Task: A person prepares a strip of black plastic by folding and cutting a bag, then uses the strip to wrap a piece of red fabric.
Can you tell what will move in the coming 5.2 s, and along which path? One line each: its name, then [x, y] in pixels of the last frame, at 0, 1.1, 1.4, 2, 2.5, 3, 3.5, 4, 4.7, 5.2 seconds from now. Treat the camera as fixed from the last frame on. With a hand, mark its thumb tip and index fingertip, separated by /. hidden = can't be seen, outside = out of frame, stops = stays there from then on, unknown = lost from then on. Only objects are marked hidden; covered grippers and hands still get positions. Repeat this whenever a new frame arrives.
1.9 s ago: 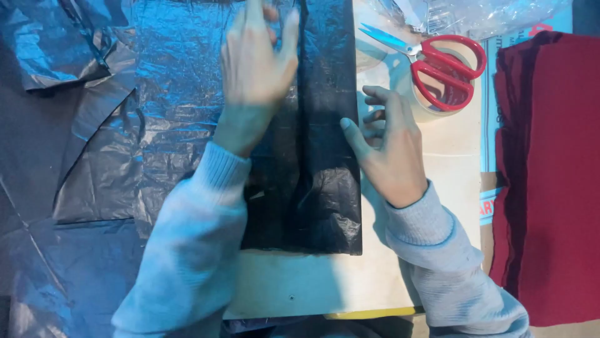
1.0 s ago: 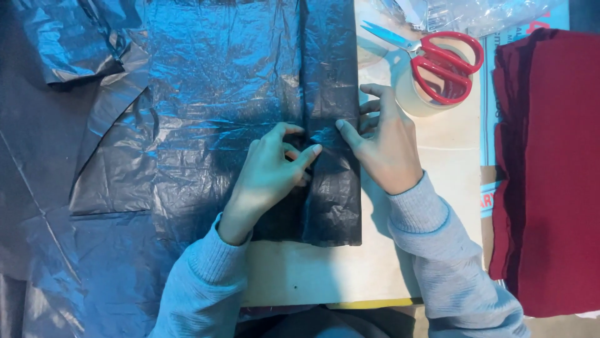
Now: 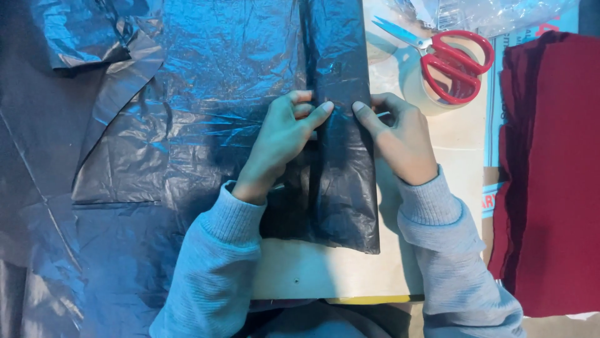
black plastic bag strip: [267, 105] [267, 103] [268, 104] [267, 106] [266, 104] [275, 105] [279, 97] [287, 117] [302, 117] [304, 118]
left hand: [336, 102]/[324, 95] [333, 114]/[310, 95] [326, 118]/[318, 99] [326, 104]/[315, 97] [327, 113]/[317, 98] [325, 125]/[326, 104] [318, 105]/[323, 90] [274, 76]/[274, 93] [291, 120]/[293, 103] [303, 124]/[306, 101]
right hand: [356, 105]/[362, 103] [358, 112]/[360, 109] [354, 115]/[366, 101] [354, 115]/[363, 97] [355, 116]/[364, 97] [359, 112]/[376, 86] [358, 109]/[375, 78] [326, 105]/[330, 89] [339, 108]/[350, 86] [340, 109]/[358, 82]

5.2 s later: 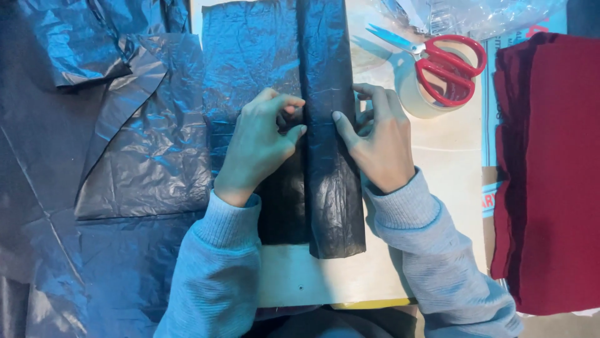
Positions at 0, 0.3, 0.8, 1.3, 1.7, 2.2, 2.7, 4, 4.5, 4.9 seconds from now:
black plastic bag strip: [305, 122] [306, 124] [308, 132] [309, 130] [307, 126] [293, 125] [297, 125] [291, 118] [306, 119] [302, 119]
left hand: [304, 128]/[306, 106] [301, 102]/[300, 90] [316, 117]/[309, 76] [319, 117]/[313, 76] [317, 108]/[317, 70] [243, 96]/[212, 91] [284, 62]/[271, 76] [241, 55]/[247, 72] [299, 99]/[296, 99] [300, 105]/[273, 100]
right hand: [340, 113]/[357, 86] [339, 98]/[360, 78] [358, 80]/[360, 68] [341, 87]/[350, 67] [333, 94]/[335, 84] [333, 95]/[334, 88] [364, 85]/[370, 69] [318, 113]/[311, 98] [342, 97]/[347, 74] [314, 114]/[310, 89]

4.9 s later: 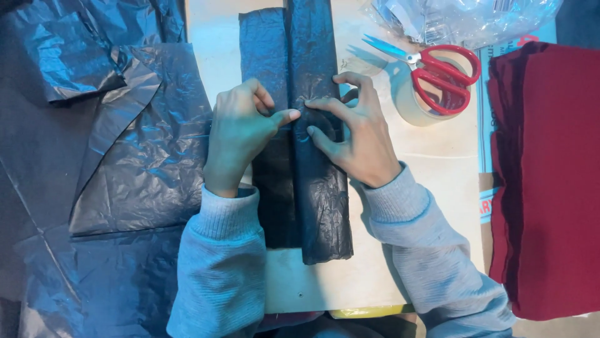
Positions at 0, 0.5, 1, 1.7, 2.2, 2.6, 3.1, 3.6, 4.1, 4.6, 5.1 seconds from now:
black plastic bag strip: [300, 130] [291, 131] [311, 131] [313, 130] [308, 134] [313, 126] [316, 128] [315, 115] [302, 121] stops
left hand: [297, 115]/[270, 111] [262, 117]/[246, 78] [297, 97]/[240, 29] [302, 81]/[258, 40] [300, 96]/[280, 61] [314, 84]/[285, 48] [320, 98]/[295, 56] [306, 86]/[277, 45] [292, 87]/[268, 46] stops
right hand: [312, 125]/[308, 101] [295, 134]/[291, 116] [299, 137]/[291, 112] [270, 32]/[282, 13] [273, 8]/[272, 18] unknown

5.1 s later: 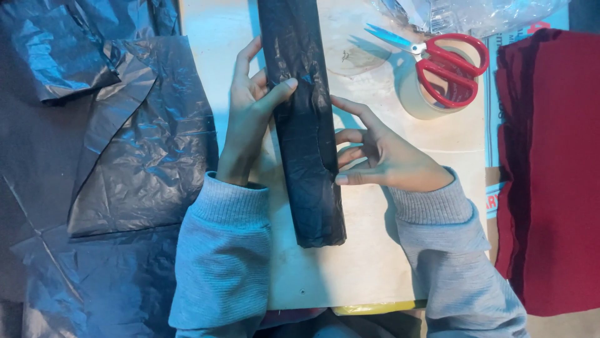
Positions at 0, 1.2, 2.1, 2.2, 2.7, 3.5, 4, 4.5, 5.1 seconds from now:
black plastic bag strip: [303, 115] [313, 121] [307, 137] [308, 134] [313, 127] [308, 136] [310, 120] [309, 126] [307, 114]
left hand: [292, 80]/[263, 36] [303, 79]/[299, 90] [302, 66]/[293, 74] [294, 58]/[290, 72] [330, 91]/[325, 93] [329, 115]/[323, 106] [317, 77]/[317, 84] [282, 61]/[284, 94] [302, 88]/[263, 35]
right hand: [341, 179]/[330, 102] [328, 97]/[342, 84] [321, 120]/[333, 94] [322, 121]/[333, 94] [331, 112]/[347, 81] [314, 72]/[318, 97] [326, 91]/[346, 45] [323, 93]/[342, 48] [326, 87]/[347, 52]

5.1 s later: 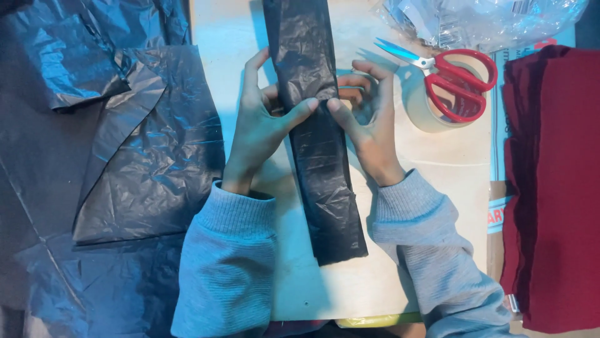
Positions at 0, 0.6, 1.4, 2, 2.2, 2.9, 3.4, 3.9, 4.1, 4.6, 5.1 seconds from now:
black plastic bag strip: [315, 127] [305, 121] [310, 119] [310, 120] [308, 119] [327, 129] [326, 127] [291, 148] [286, 148] [325, 119] [314, 131]
left hand: [311, 102]/[273, 49] [304, 90]/[257, 38] [323, 120]/[319, 93] [335, 134]/[322, 88] [335, 136]/[314, 70] [343, 104]/[290, 56] [343, 100]/[331, 92] [309, 117]/[307, 106] [298, 114]/[291, 96] [347, 121]/[333, 96] [316, 84]/[314, 84]
right hand: [336, 101]/[357, 67] [324, 111]/[333, 100] [329, 106]/[337, 102] [332, 106]/[341, 92] [329, 106]/[348, 88] [347, 97]/[362, 81] [350, 94]/[359, 82] [363, 91]/[353, 79] [361, 93]/[347, 83] [342, 105]/[334, 93] [328, 119]/[325, 113]

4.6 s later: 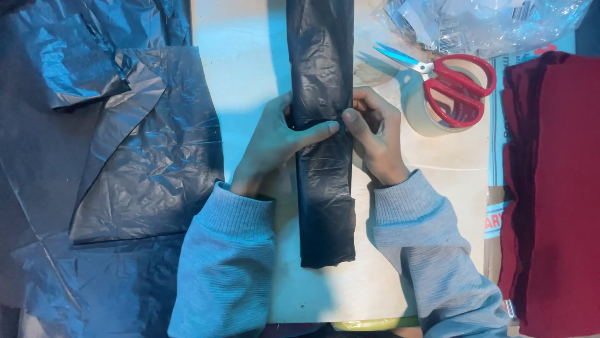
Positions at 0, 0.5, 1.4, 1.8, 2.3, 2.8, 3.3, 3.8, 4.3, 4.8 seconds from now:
black plastic bag strip: [322, 122] [311, 133] [318, 125] [319, 125] [318, 128] [304, 125] [319, 126] [298, 129] [287, 124] [287, 125]
left hand: [345, 124]/[331, 98] [314, 87]/[312, 87] [316, 99]/[286, 63] [324, 99]/[281, 67] [305, 104]/[288, 67] [263, 88]/[252, 59] [298, 90]/[287, 61] [258, 89]/[254, 57] [255, 88]/[236, 58] [253, 91]/[229, 59]
right hand: [340, 108]/[332, 95] [326, 121]/[324, 115] [341, 105]/[328, 98] [344, 98]/[331, 90] [344, 94]/[342, 81] [339, 97]/[352, 75] [336, 99]/[347, 80] [309, 117]/[322, 83] [300, 134]/[299, 104] [308, 127]/[304, 100]

